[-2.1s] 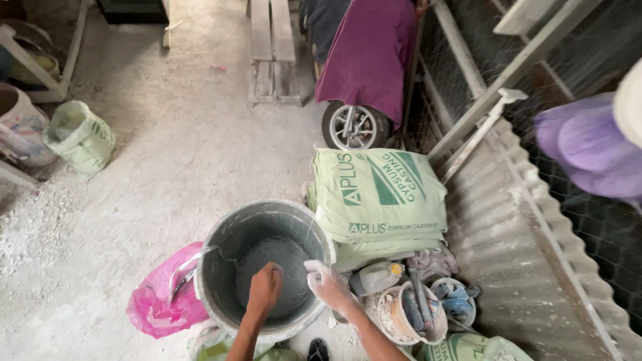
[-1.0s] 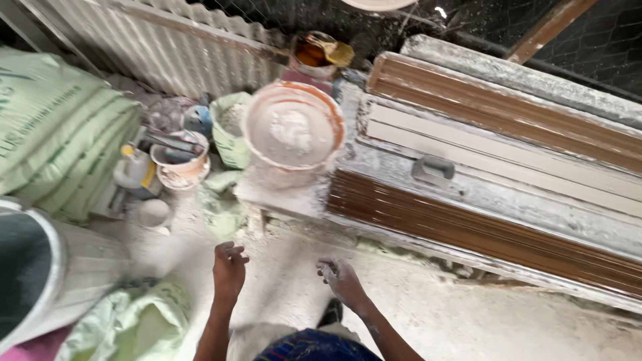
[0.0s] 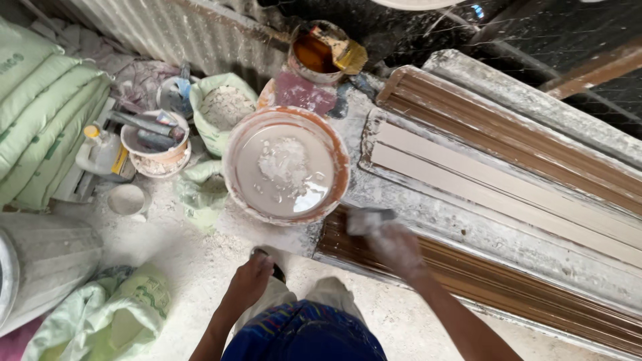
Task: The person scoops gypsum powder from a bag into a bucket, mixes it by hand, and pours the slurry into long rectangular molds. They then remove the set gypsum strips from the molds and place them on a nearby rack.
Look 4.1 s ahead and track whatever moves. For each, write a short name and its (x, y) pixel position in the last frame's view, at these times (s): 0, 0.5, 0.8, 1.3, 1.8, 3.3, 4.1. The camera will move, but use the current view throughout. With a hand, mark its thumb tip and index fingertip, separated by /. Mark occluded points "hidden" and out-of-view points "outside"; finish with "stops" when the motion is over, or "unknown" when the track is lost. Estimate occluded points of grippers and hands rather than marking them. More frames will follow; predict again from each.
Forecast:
grey rectangular plastic scoop: (367, 221) (257, 234) (273, 230) stops
left hand: (270, 257)/(268, 260) (248, 235)/(245, 230) (236, 224)/(227, 218) (233, 171)/(218, 169) stops
right hand: (376, 232)/(373, 226) (258, 254)/(262, 235) (309, 195)/(300, 189) (294, 153)/(296, 141) (286, 143)/(285, 148) (275, 149)/(278, 153) (287, 189)/(285, 176)

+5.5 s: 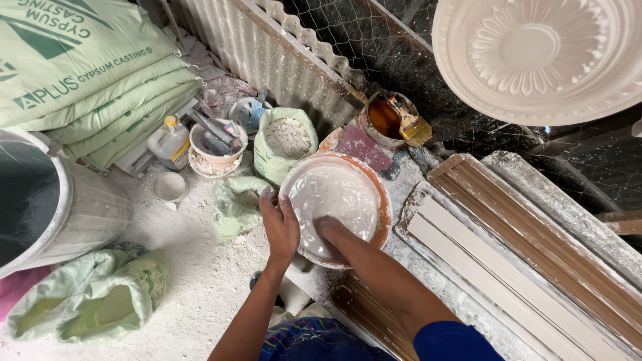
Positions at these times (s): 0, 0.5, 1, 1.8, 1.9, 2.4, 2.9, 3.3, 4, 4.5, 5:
right hand: (313, 224)/(313, 223) (326, 215)/(327, 216) (322, 211)/(322, 211) (321, 213)/(319, 214) (331, 211)/(328, 212) (325, 226)/(324, 227) unknown

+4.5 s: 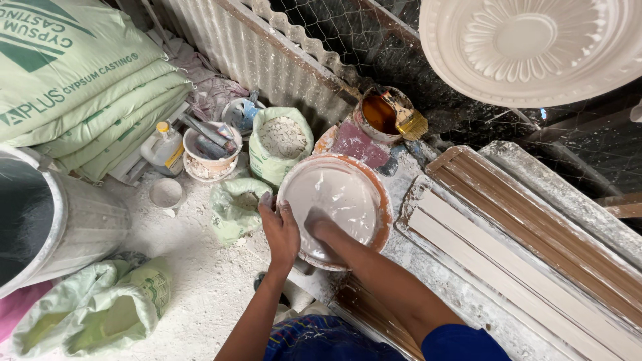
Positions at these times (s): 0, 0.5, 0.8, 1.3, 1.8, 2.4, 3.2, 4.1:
grey rectangular plastic scoop: (303, 267) (303, 267) (303, 267) (303, 267) (278, 260) (261, 235) (225, 219) (275, 146)
left hand: (282, 201)/(269, 193) (282, 201)/(268, 193) (270, 216)/(260, 207) (311, 272)/(303, 280) (273, 276)/(264, 271) (252, 253)/(240, 252) (211, 235)/(210, 234) (258, 172)/(243, 165)
right hand: (307, 220)/(311, 224) (329, 215)/(330, 221) (334, 227)/(337, 231) (322, 211)/(323, 214) (311, 227)/(314, 227) (330, 230)/(335, 218) (322, 217)/(321, 211) (318, 216)/(316, 211)

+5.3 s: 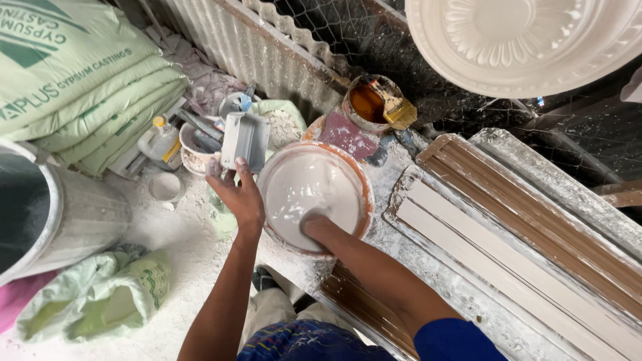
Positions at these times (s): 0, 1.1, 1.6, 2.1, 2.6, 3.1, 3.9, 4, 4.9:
grey rectangular plastic scoop: (246, 141) (256, 137) (261, 133) (286, 113) (300, 108) (276, 137) stops
left hand: (242, 162)/(215, 158) (242, 156)/(230, 154) (247, 150)/(230, 146) (268, 121)/(248, 113) (278, 113)/(259, 101) (262, 155)/(231, 139) stops
right hand: (302, 224)/(299, 221) (298, 218)/(293, 212) (320, 216)/(312, 185) (301, 184)/(313, 168) (291, 217)/(301, 220) (283, 205)/(286, 190) (309, 212)/(303, 199) (313, 215)/(310, 201) (291, 213)/(296, 207)

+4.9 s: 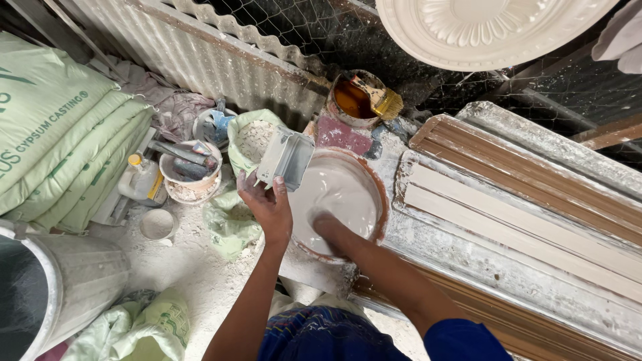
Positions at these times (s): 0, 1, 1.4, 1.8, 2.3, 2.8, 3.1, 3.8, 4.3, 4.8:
right hand: (305, 224)/(307, 217) (307, 229)/(316, 229) (328, 221)/(319, 208) (324, 235)/(316, 223) (309, 233)/(303, 221) (323, 214)/(315, 199) (319, 239)/(312, 225) (312, 235)/(304, 221) (317, 217)/(309, 198) (316, 237)/(314, 230)

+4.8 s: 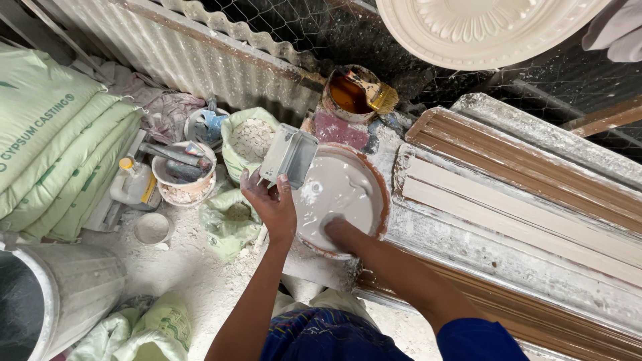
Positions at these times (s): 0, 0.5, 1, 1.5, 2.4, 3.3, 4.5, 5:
grey rectangular plastic scoop: (290, 156) (290, 156) (290, 157) (314, 168) (313, 191) (341, 195) (350, 254) (387, 266)
left hand: (284, 178)/(246, 169) (284, 178)/(246, 168) (283, 178)/(248, 168) (301, 182)/(286, 168) (321, 201)/(315, 189) (322, 202)/(322, 189) (332, 259)/(328, 244) (371, 271)/(369, 252)
right hand: (317, 233)/(315, 226) (309, 219)/(310, 219) (326, 197)/(324, 198) (343, 194)/(349, 195) (469, 291)/(465, 290) (482, 302)/(480, 301) (505, 341)/(503, 340) (524, 359)/(521, 357)

